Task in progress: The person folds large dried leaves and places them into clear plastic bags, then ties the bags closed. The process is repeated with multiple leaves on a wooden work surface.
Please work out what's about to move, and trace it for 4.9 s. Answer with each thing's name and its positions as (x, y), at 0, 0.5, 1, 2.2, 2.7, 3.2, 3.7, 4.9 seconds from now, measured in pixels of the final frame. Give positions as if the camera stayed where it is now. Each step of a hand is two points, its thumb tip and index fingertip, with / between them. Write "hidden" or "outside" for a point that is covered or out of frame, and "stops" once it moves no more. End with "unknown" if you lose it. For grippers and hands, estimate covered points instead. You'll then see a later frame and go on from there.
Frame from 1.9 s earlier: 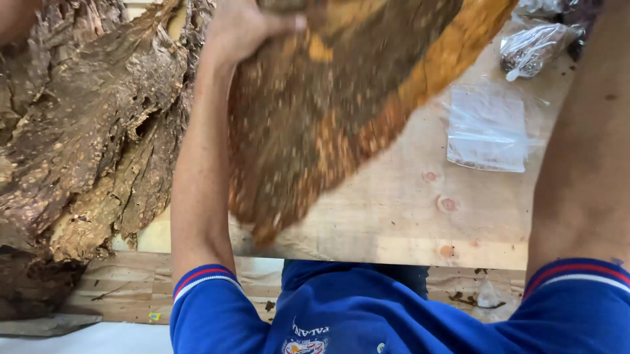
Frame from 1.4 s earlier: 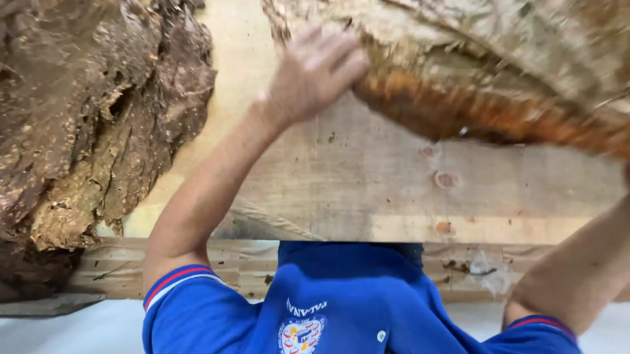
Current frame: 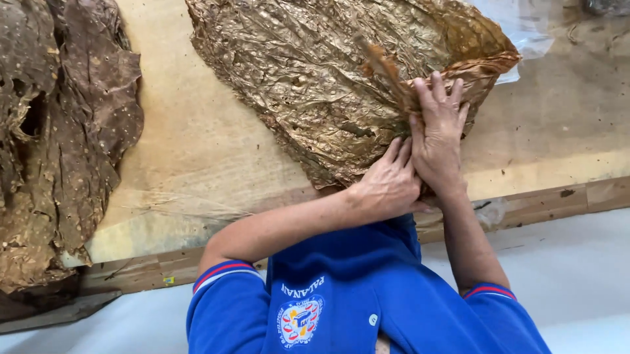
large dried brown leaf: (345, 79) (356, 84) (358, 92) (367, 93) (380, 91) (389, 97) (400, 100) (404, 102)
left hand: (426, 198)/(423, 162) (410, 148)/(407, 85) (408, 152)/(407, 87) (393, 117)/(384, 53) (238, 20)/(180, 8) (269, 22)/outside (365, 112)/(368, 75) (326, 84)/(335, 37)
right hand: (413, 113)/(420, 80) (432, 126)/(465, 82) (445, 141)/(482, 119) (466, 128)/(425, 107) (473, 127)/(442, 105) (476, 129)/(446, 115) (478, 115)/(449, 120) (469, 129)/(436, 119)

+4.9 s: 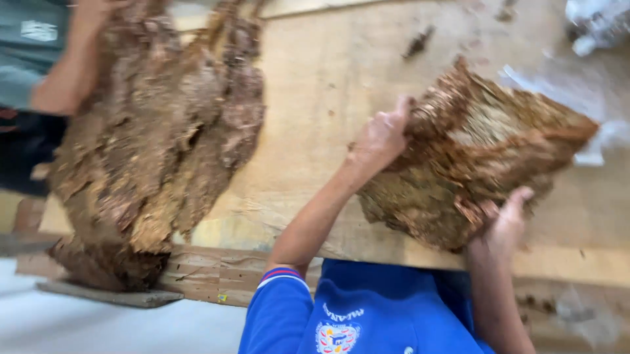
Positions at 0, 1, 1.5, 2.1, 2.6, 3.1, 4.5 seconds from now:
large dried brown leaf: (463, 157) (471, 156) (475, 164) (465, 173) (461, 178) (461, 171) (482, 146)
left hand: (394, 135)/(406, 100) (511, 196)/(486, 166) (473, 197)/(475, 157) (446, 161)/(446, 126) (447, 168)/(447, 135) (424, 160)/(431, 157) (447, 156)/(450, 126)
right hand: (528, 189)/(496, 178) (500, 188)/(482, 181) (487, 179)/(476, 179) (484, 179)/(465, 176) (526, 197)/(544, 174) (461, 234)/(451, 209) (517, 168)/(512, 165)

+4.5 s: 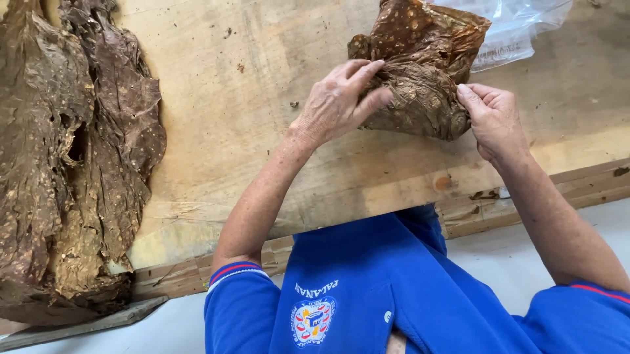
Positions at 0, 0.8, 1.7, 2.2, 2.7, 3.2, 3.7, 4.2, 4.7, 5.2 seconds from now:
large dried brown leaf: (418, 74) (406, 69) (423, 61) (428, 45) (431, 53) (399, 97) (341, 139) (327, 79) (331, 41) (323, 36)
clear plastic bag: (512, 25) (512, 25) (512, 25) (512, 25) (512, 25) (512, 25) (512, 25) outside outside outside
left hand: (385, 98)/(381, 58) (348, 53)/(336, 45) (373, 123)/(375, 58) (396, 35)/(369, 44) (414, 23)/(384, 31) (370, 116)/(371, 47) (337, 138)/(354, 105) (315, 74)/(325, 35) (315, 42)/(321, 6) (307, 38)/(308, 0)
right hand: (456, 89)/(450, 85) (391, 135)/(393, 90) (411, 114)/(408, 85) (425, 42)/(436, 3) (427, 57)/(438, 32) (410, 132)/(405, 75) (403, 64)/(403, 39) outside outside outside

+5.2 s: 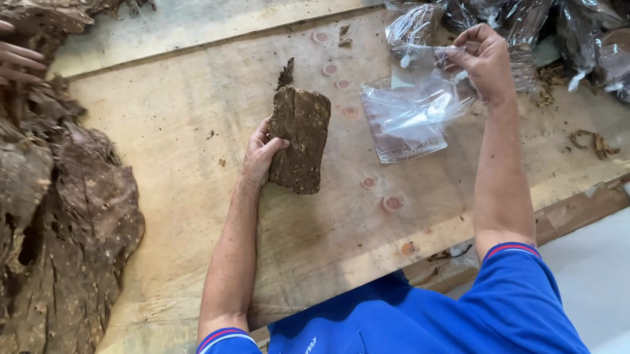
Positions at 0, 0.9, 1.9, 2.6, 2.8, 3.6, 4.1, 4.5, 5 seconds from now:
large dried brown leaf: (298, 140) (286, 135) (258, 114) (245, 112) (231, 109) (239, 113) (304, 145) (290, 130) (253, 138)
clear plastic bag: (418, 96) (388, 136) (341, 105) (327, 93) (320, 92) (327, 96) (349, 118) (339, 114) (349, 119)
left hand: (286, 142)/(284, 115) (278, 148)/(263, 123) (251, 126)/(241, 108) (237, 126)/(227, 108) (226, 124)/(213, 104) (231, 130)/(215, 109) (292, 139)/(289, 125) (279, 131)/(277, 119) (237, 141)/(242, 120)
right hand: (449, 51)/(456, 46) (341, 153)/(328, 134) (365, 101)/(373, 99) (362, 72)/(367, 67) (365, 78)/(365, 79) (360, 99)/(362, 104) (363, 92)/(362, 106) (358, 100)/(359, 97) (370, 74)/(373, 77)

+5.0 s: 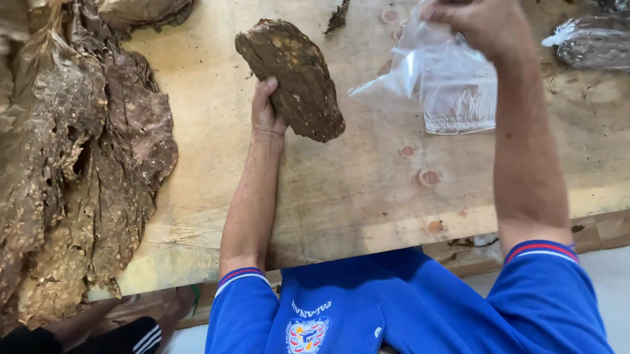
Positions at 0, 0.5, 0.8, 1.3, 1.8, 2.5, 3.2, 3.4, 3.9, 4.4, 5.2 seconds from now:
large dried brown leaf: (292, 79) (297, 77) (311, 80) (363, 127) (372, 128) (375, 134) (373, 123) (368, 121) (356, 105) (354, 115) (355, 101)
clear plastic bag: (404, 64) (418, 56) (425, 52) (373, 65) (358, 67) (337, 75) (330, 70) (330, 69) (417, 71) (408, 78) (419, 68)
left hand: (276, 78)/(283, 56) (280, 77)/(286, 54) (295, 82)/(298, 61) (344, 126)/(359, 99) (359, 123)/(369, 104) (378, 134)/(378, 114) (368, 112)/(370, 102) (361, 105)/(364, 95) (343, 90)/(349, 80) (346, 108)/(345, 90) (343, 99)/(348, 84)

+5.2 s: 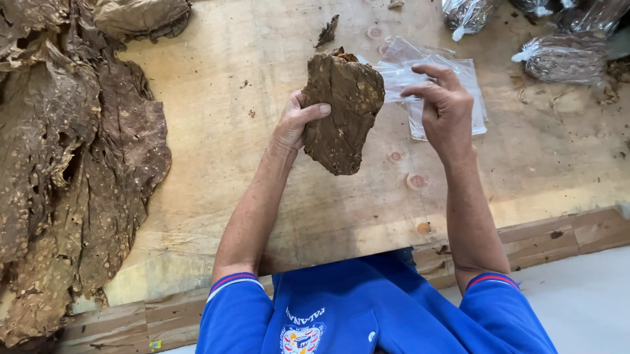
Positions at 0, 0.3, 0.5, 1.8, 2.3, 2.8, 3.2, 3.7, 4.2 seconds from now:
large dried brown leaf: (341, 111) (342, 110) (313, 84) (342, 110) (352, 107) (357, 115) (349, 108) (346, 104) (351, 96)
clear plastic bag: (399, 81) (398, 59) (408, 35) (364, 46) (369, 41) (365, 39) (356, 48) (357, 55) (359, 61)
left hand: (330, 109)/(334, 96) (331, 108)/(336, 93) (311, 89)/(306, 60) (351, 98)/(342, 66) (354, 95)/(341, 58) (352, 105)/(339, 62) (340, 97)/(329, 59) (346, 92)/(331, 56) (364, 90)/(331, 59)
right hand: (428, 89)/(405, 81) (411, 83)/(422, 39) (441, 66)/(449, 14) (375, 90)/(360, 78) (409, 58)/(416, 60) (405, 67)/(407, 59) (410, 74)/(410, 73) (391, 102)/(395, 100) (364, 129)/(372, 108)

